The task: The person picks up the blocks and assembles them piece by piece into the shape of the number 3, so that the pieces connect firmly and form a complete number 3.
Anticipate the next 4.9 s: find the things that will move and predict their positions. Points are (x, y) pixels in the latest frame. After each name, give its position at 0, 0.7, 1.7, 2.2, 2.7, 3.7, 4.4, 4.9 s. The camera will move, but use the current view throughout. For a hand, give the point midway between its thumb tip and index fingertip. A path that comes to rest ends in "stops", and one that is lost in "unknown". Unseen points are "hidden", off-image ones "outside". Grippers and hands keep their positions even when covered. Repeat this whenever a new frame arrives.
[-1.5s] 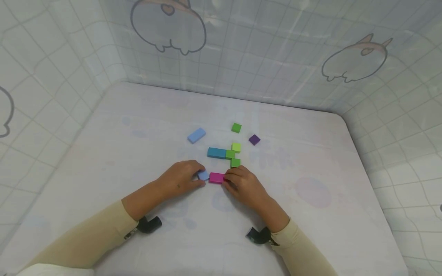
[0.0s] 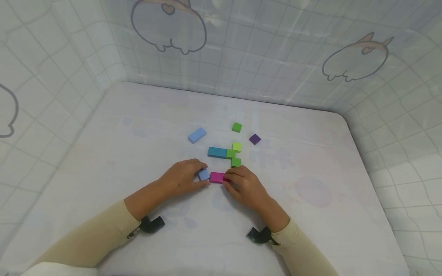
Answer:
purple square block: (255, 139) (255, 139) (255, 139) (255, 139) (255, 139) (250, 138) (243, 137) (239, 138)
left hand: (201, 177) (203, 175) (204, 171) (210, 155) stops
right hand: (217, 182) (217, 182) (216, 183) (237, 160) (252, 139) (247, 140) (239, 136) (236, 136)

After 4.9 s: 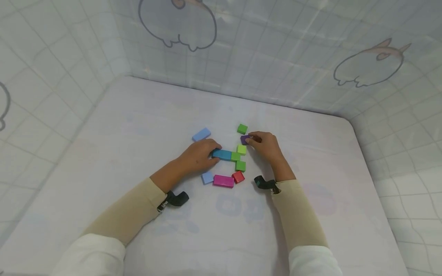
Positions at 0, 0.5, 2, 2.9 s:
right hand: (242, 137) (240, 139) (239, 139) (235, 129)

